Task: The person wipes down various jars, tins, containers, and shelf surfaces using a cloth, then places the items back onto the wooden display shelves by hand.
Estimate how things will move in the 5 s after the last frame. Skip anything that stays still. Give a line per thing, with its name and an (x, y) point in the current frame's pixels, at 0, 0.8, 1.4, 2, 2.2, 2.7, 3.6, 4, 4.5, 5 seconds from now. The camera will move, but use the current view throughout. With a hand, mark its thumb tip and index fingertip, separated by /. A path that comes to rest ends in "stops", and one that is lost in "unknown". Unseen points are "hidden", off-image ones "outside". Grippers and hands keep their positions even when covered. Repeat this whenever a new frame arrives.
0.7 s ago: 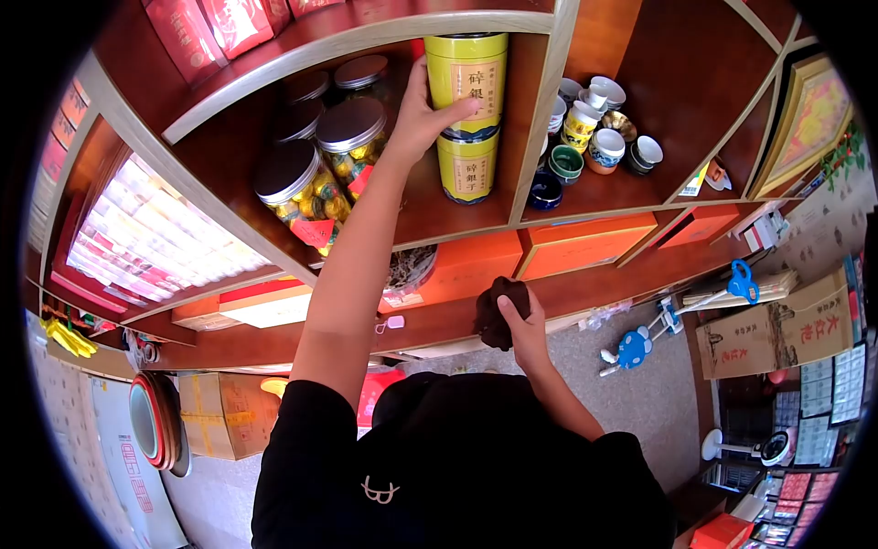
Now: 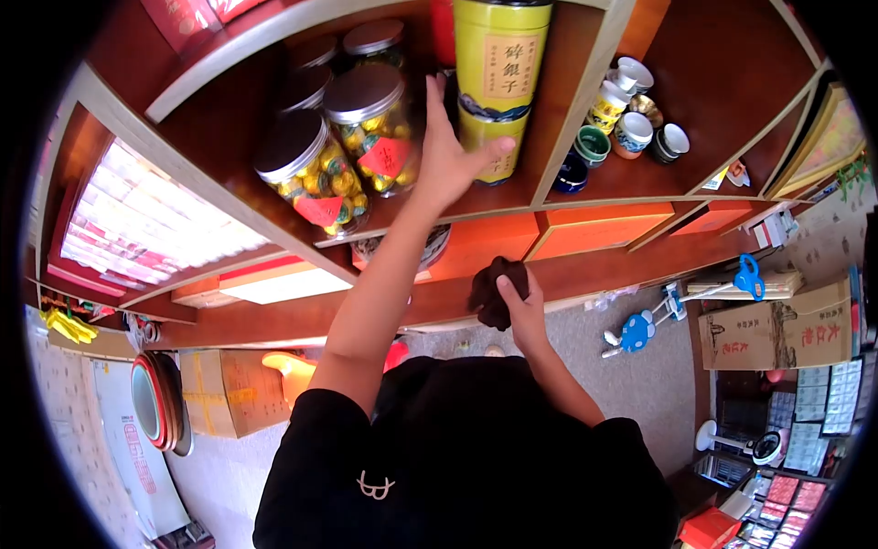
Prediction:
dark brown cloth: (494, 291) (427, 286) (415, 328) (461, 282) (483, 280) (486, 339) (456, 321) (474, 339) (414, 272) (405, 166)
round clear container of tea leaves: (405, 251) (401, 265) (400, 312) (427, 348) (420, 347) (380, 316) (363, 333) (372, 253) (299, 170) (302, 110)
left hand: (510, 143)/(427, 79) (399, 291)/(391, 274) (398, 366)/(369, 317) (402, 389)/(391, 323) (383, 386)/(384, 327) (392, 391)/(361, 345) (361, 394)/(356, 346) (378, 372)/(354, 311) (270, 248)/(293, 201) (315, 225)/(331, 213)
right hand: (500, 278)/(499, 266) (398, 305)/(394, 268) (406, 375)/(387, 331) (454, 282)/(413, 270) (473, 279)/(428, 266) (487, 313)/(454, 280) (459, 361)/(463, 265) (436, 352)/(456, 303) (428, 225)/(419, 196) (404, 106)/(406, 97)

